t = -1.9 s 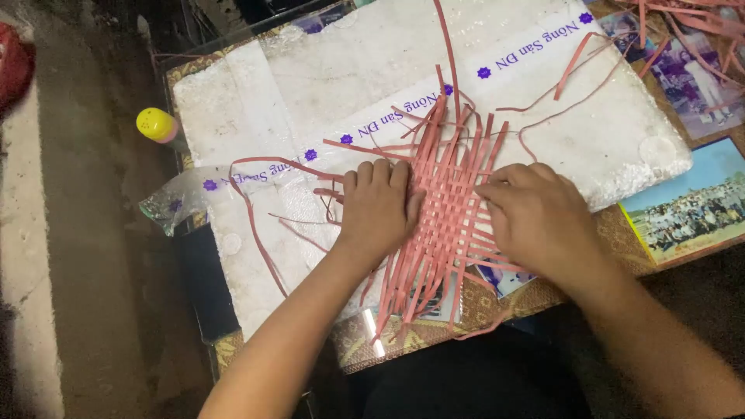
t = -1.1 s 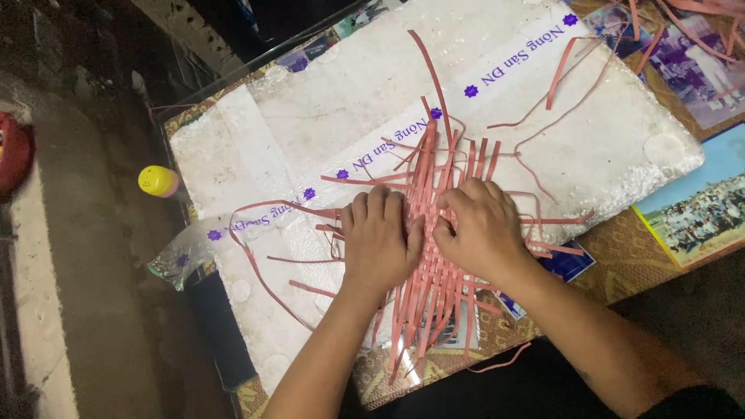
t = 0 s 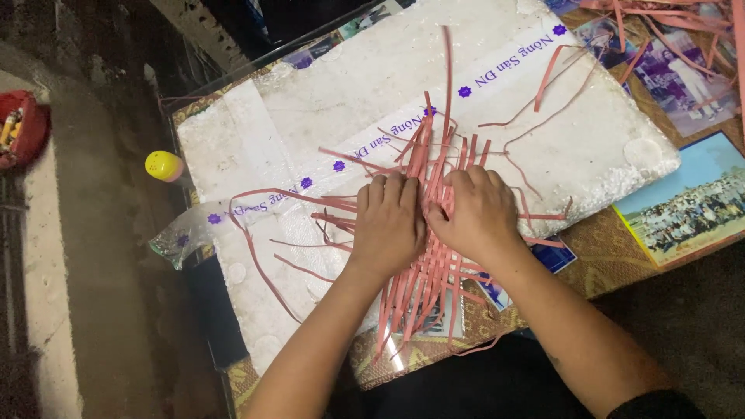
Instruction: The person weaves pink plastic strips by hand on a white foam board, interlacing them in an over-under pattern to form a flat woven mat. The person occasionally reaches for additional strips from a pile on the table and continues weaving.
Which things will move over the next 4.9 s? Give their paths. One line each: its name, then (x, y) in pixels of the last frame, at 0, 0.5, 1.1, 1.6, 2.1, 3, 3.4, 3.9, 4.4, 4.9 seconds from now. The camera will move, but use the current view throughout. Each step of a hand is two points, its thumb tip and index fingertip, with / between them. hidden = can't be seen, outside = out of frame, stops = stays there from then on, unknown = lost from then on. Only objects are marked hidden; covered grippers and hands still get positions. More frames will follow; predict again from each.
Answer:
left hand: (419, 212)/(414, 182) (420, 206)/(428, 176) (423, 206)/(427, 188) (423, 208)/(424, 189) (409, 208)/(407, 187) (419, 205)/(420, 196) (430, 203)/(427, 190) (434, 209)/(425, 191) (447, 221)/(427, 191) (445, 220)/(440, 193)
right hand: (436, 211)/(448, 183) (436, 207)/(446, 180) (439, 206)/(445, 191) (437, 205)/(439, 193) (437, 208)/(428, 189) (442, 205)/(431, 189) (450, 208)/(464, 178) (447, 206)/(456, 193) (455, 207)/(455, 199) (465, 200)/(456, 199)

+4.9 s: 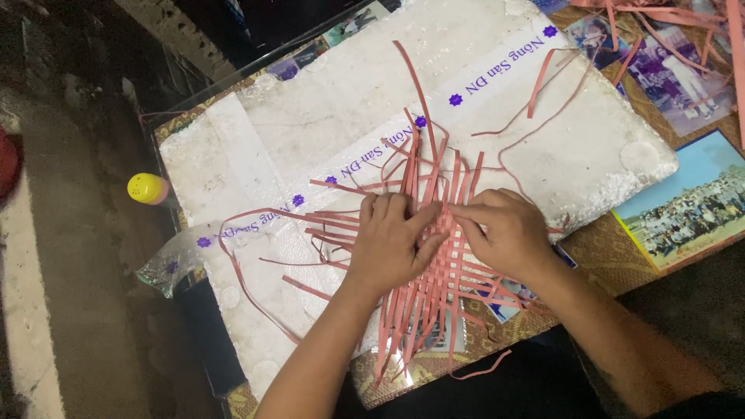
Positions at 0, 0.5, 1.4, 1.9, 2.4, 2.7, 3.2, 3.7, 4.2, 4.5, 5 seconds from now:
pink woven mat in progress: (433, 250) (433, 246) (427, 231) (418, 237) (407, 255) (400, 255) (400, 246) (404, 247) (402, 252) (397, 260) (395, 257)
left hand: (442, 238)/(436, 208) (448, 242)/(438, 211) (445, 262)/(435, 246) (453, 324)/(437, 269) (369, 324)/(370, 304) (406, 326)/(408, 307) (416, 301)/(418, 290) (417, 294)/(416, 282) (394, 313)/(394, 300) (391, 311)/(389, 303) (385, 312)/(386, 306)
right hand: (461, 216)/(452, 214) (466, 217)/(456, 216) (462, 220)/(456, 217) (460, 241)/(449, 216) (455, 275)/(459, 252) (445, 281)/(438, 262) (441, 284)/(435, 267) (437, 280)/(431, 269) (433, 276)/(430, 270) (425, 279)/(418, 266) (421, 295)/(411, 289)

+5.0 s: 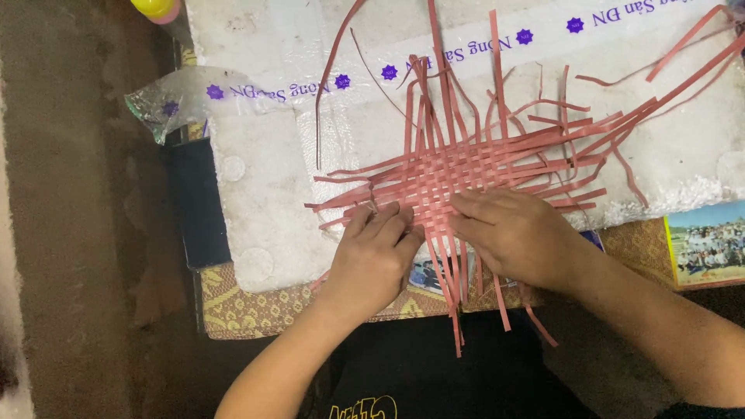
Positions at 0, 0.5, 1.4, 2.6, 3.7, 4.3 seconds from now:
pink woven mat in progress: (448, 186) (449, 186) (437, 190) (437, 186) (438, 191) (477, 198)
left hand: (419, 240)/(417, 235) (419, 240)/(418, 235) (413, 248)/(399, 247) (422, 246)/(413, 250) (426, 257)/(421, 252) (454, 265)/(446, 240)
right hand: (461, 235)/(450, 226) (460, 230)/(456, 231) (419, 192)/(411, 201) (425, 174)/(405, 180) (422, 170)/(404, 181) (529, 210)/(522, 193)

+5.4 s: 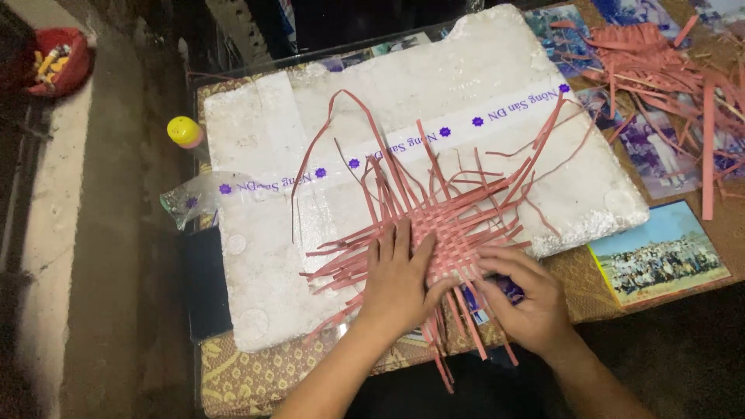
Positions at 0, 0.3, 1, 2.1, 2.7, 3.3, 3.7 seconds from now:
pink woven mat in progress: (433, 242) (418, 233) (410, 233) (404, 236) (409, 233) (402, 235) (403, 233)
wide pink plastic strip: (708, 145) (708, 145) (708, 145) (713, 128) outside (632, 128) (632, 128)
left hand: (458, 278)/(434, 232) (429, 270)/(417, 231) (443, 234)/(433, 197) (387, 199)/(396, 182) (396, 196)/(405, 185) stops
right hand: (480, 282)/(476, 263) (432, 301)/(430, 258) (443, 322)/(429, 297) (677, 181)/(705, 166) (689, 157)/(681, 152) (665, 110)/(670, 100) (643, 109)/(647, 117)

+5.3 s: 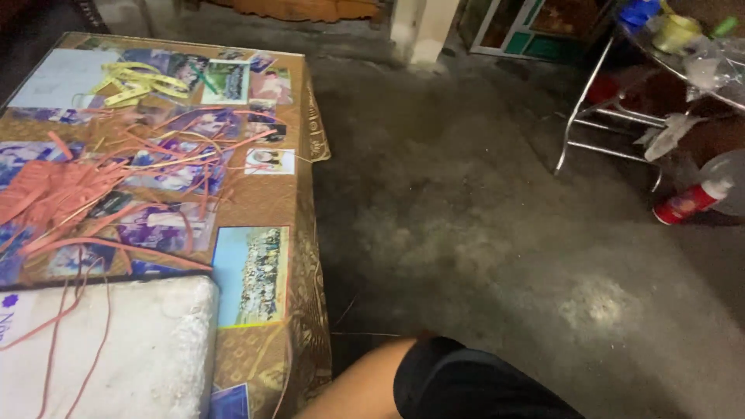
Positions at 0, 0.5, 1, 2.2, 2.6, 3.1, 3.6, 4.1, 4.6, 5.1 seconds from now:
thin pink plastic strip: hidden hidden outside outside outside outside outside outside outside (112, 415)

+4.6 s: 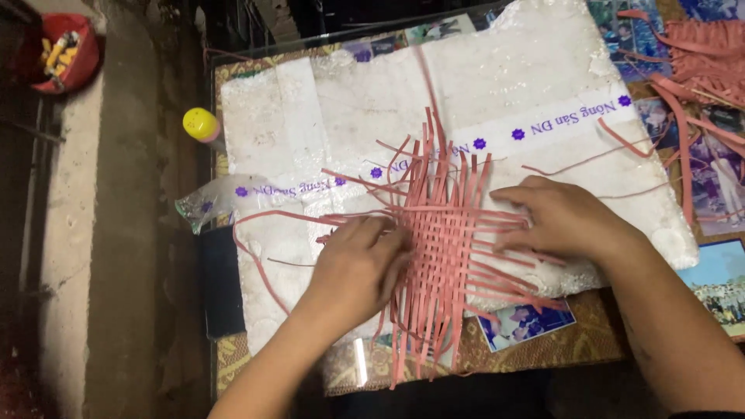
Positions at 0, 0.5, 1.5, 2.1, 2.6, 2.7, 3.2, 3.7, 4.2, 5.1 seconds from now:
thin pink plastic strip: (477, 212) (621, 253) (522, 262) (541, 268) (542, 269) (543, 268) (550, 270) (526, 249) (519, 191) (496, 207)
left hand: (405, 257)/(407, 235) (442, 240)/(425, 197) (432, 233)/(426, 208) (438, 232)/(427, 210) (439, 231)/(426, 208) (439, 231)/(426, 208) (441, 231)/(429, 213) (434, 241)/(456, 212) (443, 238)/(452, 225) (448, 238)/(455, 218)
right hand: (499, 248)/(495, 196) (610, 275)/(577, 257) (446, 219)/(448, 205) (462, 224)/(457, 210) (459, 224)/(457, 210) (459, 224)/(456, 212) (462, 227)/(458, 216) (532, 276)/(524, 244) (480, 216)/(475, 203) (511, 211)/(507, 209)

